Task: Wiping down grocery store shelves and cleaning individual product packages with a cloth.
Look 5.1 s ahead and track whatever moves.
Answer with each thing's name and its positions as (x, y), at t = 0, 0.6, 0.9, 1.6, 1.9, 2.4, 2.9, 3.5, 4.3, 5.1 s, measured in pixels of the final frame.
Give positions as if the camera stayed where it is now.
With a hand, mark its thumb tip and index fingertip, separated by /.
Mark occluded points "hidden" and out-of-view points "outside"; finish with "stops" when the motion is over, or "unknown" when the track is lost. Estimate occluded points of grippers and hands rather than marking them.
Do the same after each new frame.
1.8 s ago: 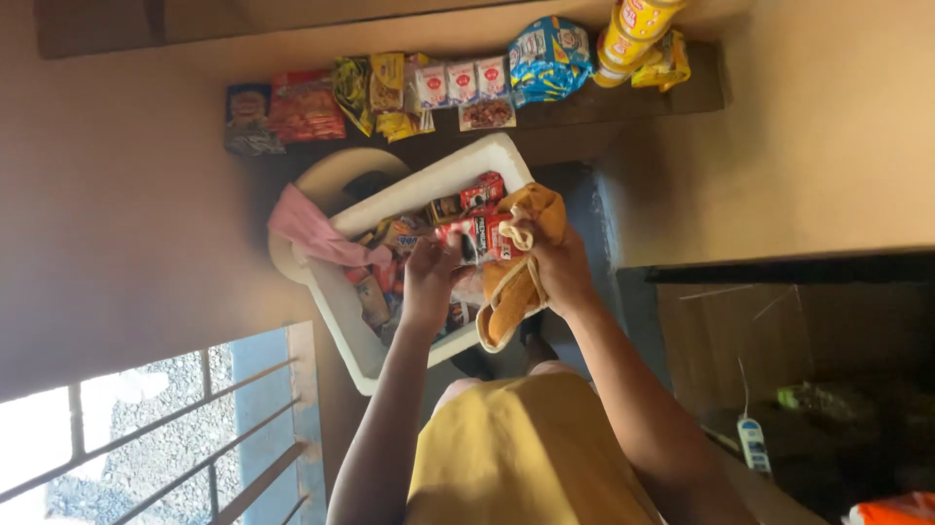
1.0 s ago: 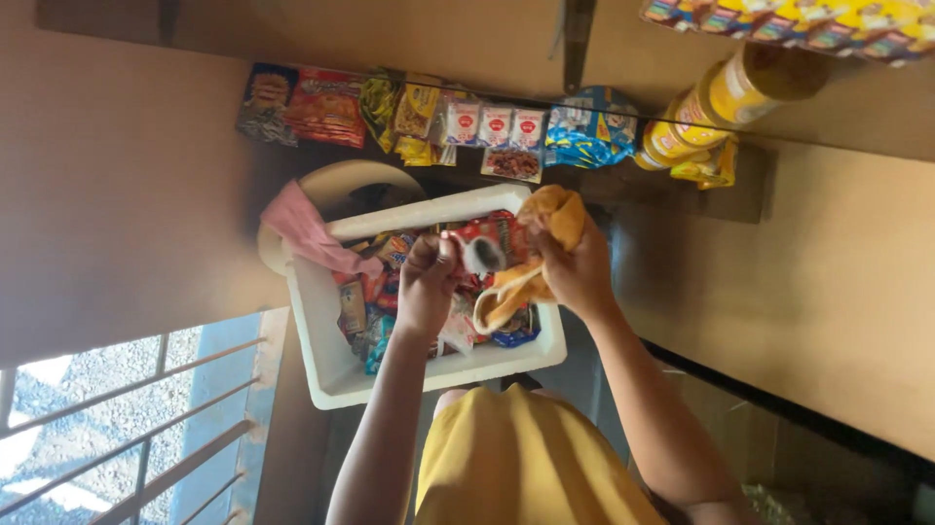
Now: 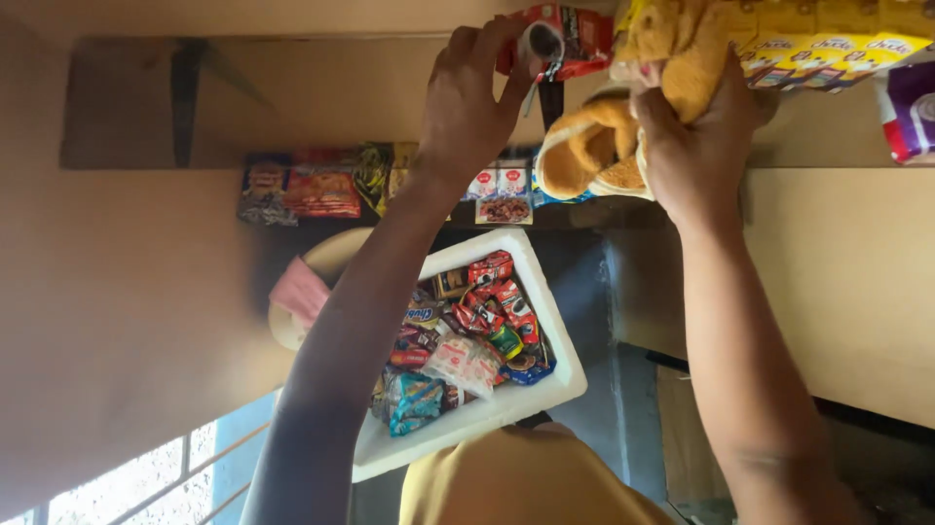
orange cloth: (643, 102) (554, 122) (554, 136) (511, 307) (491, 339) (476, 339) (508, 380) (466, 309) hidden hidden
small red Nescafe pouch: (558, 41) (525, 56) (523, 70) hidden hidden hidden hidden hidden (486, 16) (486, 16)
clear Ajinomoto bag: (462, 365) (462, 365) (462, 365) (462, 365) (462, 365) (444, 338) (468, 342) (365, 349) (132, 365) hidden
left hand: (529, 60)/(520, 20) (500, 87)/(495, 57) (505, 103)/(495, 51) (445, 351)/(444, 336) (444, 368)/(438, 357) (454, 345)/(433, 330) (449, 342)/(454, 339) (350, 345)/(374, 322) (116, 300)/(166, 205) unknown
right hand: (638, 86)/(657, 77) (558, 137)/(569, 69) (560, 150)/(569, 89) (509, 315)/(514, 300) (483, 346)/(486, 333) (467, 377)/(474, 325) (496, 351)/(485, 344) (477, 282)/(458, 274) outside unknown

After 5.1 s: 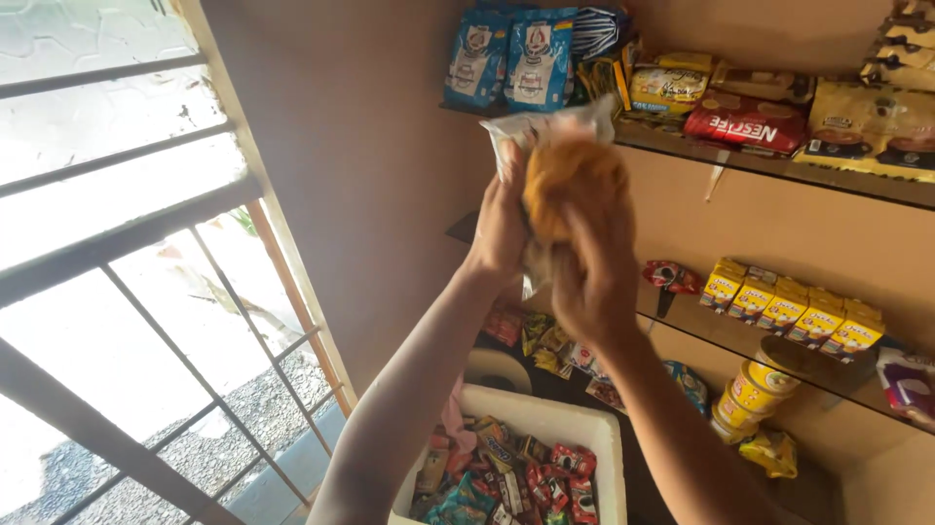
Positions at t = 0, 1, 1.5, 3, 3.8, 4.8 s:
orange cloth: (573, 182) (652, 127) (632, 236) (533, 238) (640, 199) (598, 224)
clear Ajinomoto bag: (533, 160) (561, 176) (614, 160) (533, 168) (568, 231) (579, 185)
left hand: (505, 146)/(556, 139) (530, 132)/(571, 143) (560, 108)/(526, 75) (487, 156)/(555, 161) (541, 190)/(591, 194) (554, 187)/(600, 175)
right hand: (568, 238)/(563, 197) (627, 142)/(657, 89) (600, 237)/(621, 210) (501, 308)/(496, 255) (583, 248)/(604, 194) (524, 279)/(566, 219)

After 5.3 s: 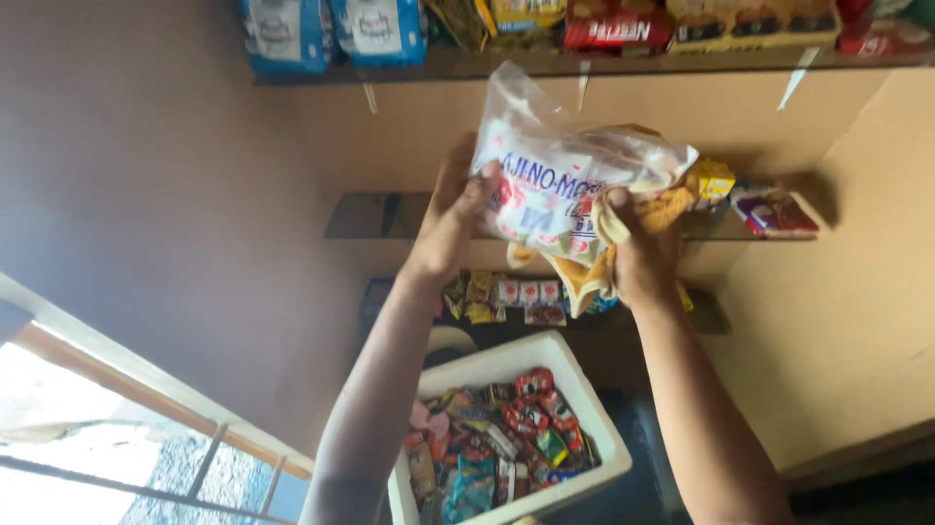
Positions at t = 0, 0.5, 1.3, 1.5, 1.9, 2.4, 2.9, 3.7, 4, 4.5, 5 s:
orange cloth: (621, 233) (615, 271) (593, 373) (578, 348) (566, 320) (547, 312) (552, 315) (541, 339) (547, 404) (561, 462) (552, 444)
clear Ajinomoto bag: (562, 178) (536, 261) (546, 363) (538, 327) (531, 304) (519, 304) (521, 305) (524, 316) stops
left hand: (485, 176)/(454, 138) (474, 268)/(500, 266) (537, 387)/(538, 399) (533, 356)/(523, 350) (528, 326)/(505, 310) (528, 336)/(514, 311) (533, 345)/(515, 314) (516, 381)/(506, 365) (535, 434)/(528, 421) (531, 466)/(525, 456) (490, 469)/(481, 454)
right hand: (616, 196)/(620, 182) (599, 246)/(595, 249) (578, 369)/(580, 371) (564, 349)/(566, 346) (558, 321)/(565, 309) (539, 327)/(537, 303) (541, 328)/(540, 309) (546, 348)/(537, 336) (551, 406)/(551, 398) (562, 471)/(559, 459) (555, 438)/(548, 430)

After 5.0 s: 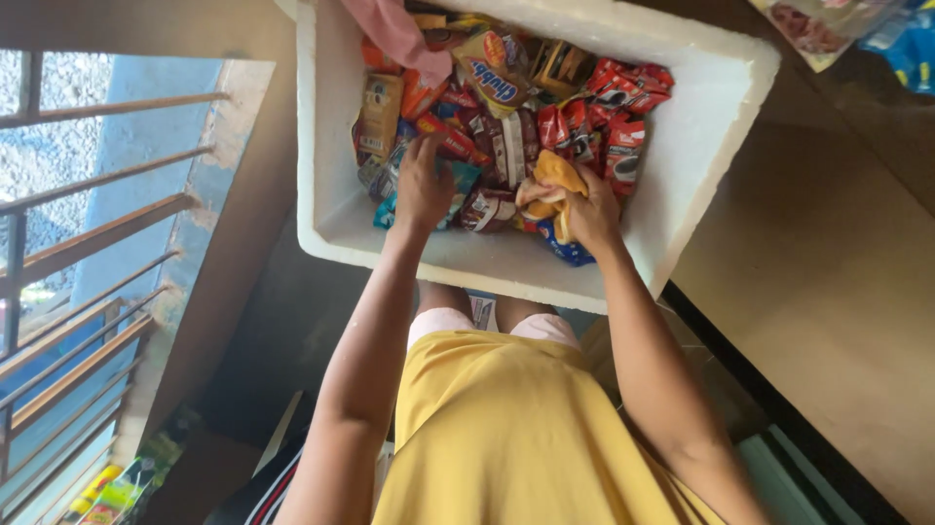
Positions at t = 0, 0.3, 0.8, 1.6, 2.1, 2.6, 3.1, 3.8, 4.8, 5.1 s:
orange cloth: (555, 187) (538, 198) (542, 202) (539, 181) (509, 186) (536, 314) hidden hidden hidden hidden
gold coffee twin-pack sachets: (378, 115) (378, 115) (378, 115) (389, 112) (435, 143) (534, 303) hidden hidden hidden hidden
teal snack packet: (446, 193) (419, 201) (453, 195) (430, 227) stops
left hand: (443, 164)/(441, 133) (469, 206)/(461, 167) (411, 162)/(423, 134) (413, 144)/(382, 120) (429, 178)/(413, 167) (504, 296)/(497, 173) unknown
right hand: (566, 185)/(565, 160) (541, 196)/(540, 173) (518, 198)/(533, 191) (486, 169)/(491, 151) (494, 165)/(497, 162) (595, 250)/(571, 145) unknown

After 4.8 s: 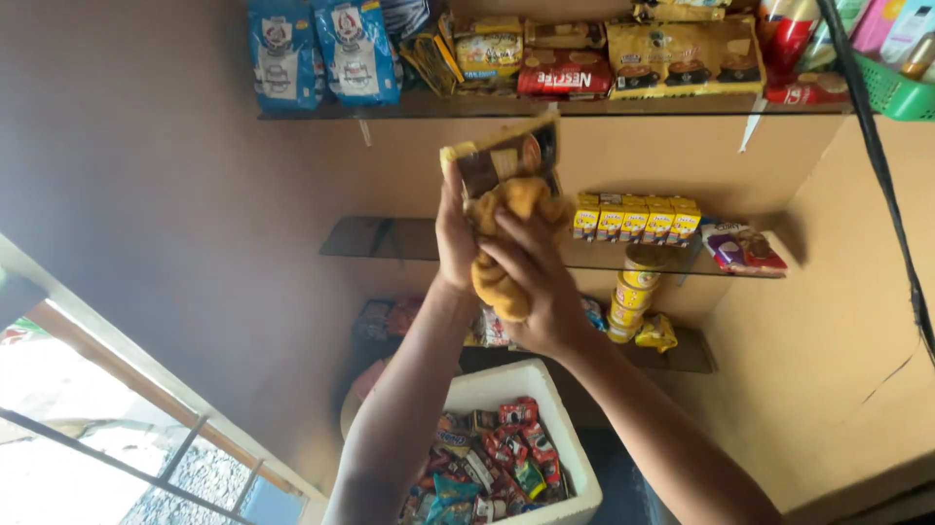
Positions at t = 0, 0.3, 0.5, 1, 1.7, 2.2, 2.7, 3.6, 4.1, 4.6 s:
orange cloth: (514, 241) (552, 159) (513, 236) (589, 203) (526, 197) (554, 179) (624, 176) (568, 252) (563, 261) (575, 225)
gold coffee twin-pack sachets: (504, 172) (516, 232) (505, 158) (498, 204) (489, 204) (505, 220) (552, 173) (507, 203) (487, 190) (500, 226)
left hand: (445, 180)/(517, 176) (475, 167)/(547, 152) (433, 141)/(508, 136) (477, 213)/(516, 191) (465, 191)/(513, 173) (476, 192)/(521, 180) (488, 201)/(519, 200) (486, 215)/(482, 177) (468, 183)/(509, 166) (468, 185)/(500, 145)
right hand: (489, 272)/(491, 225) (524, 177)/(550, 125) (489, 269)/(498, 238) (558, 207)/(590, 188) (500, 254)/(511, 199) (521, 215)/(548, 169) (596, 149)/(620, 142) (547, 253)/(579, 223) (568, 256)/(569, 232) (547, 217)/(542, 205)

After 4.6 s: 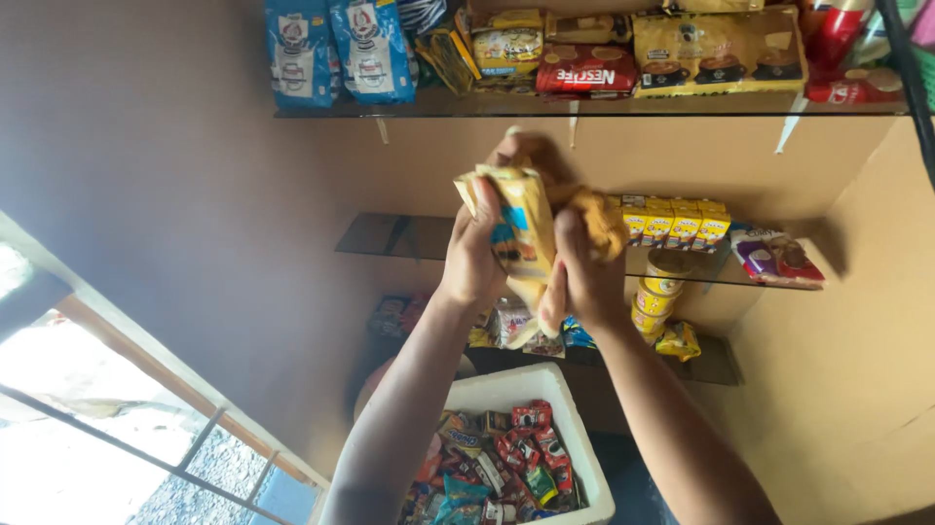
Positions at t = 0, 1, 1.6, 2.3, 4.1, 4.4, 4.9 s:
orange cloth: (592, 226) (492, 313) (638, 216) (715, 91) hidden (561, 419) (537, 491)
gold coffee twin-pack sachets: (514, 226) (442, 221) (576, 141) (649, 3) hidden hidden hidden
left hand: (481, 185)/(515, 144) (374, 189)/(389, 158) (528, 147)/(521, 128) outside unknown
right hand: (563, 218)/(558, 205) (463, 290)/(481, 245) (626, 183)/(645, 150) (680, 24)/outside unknown

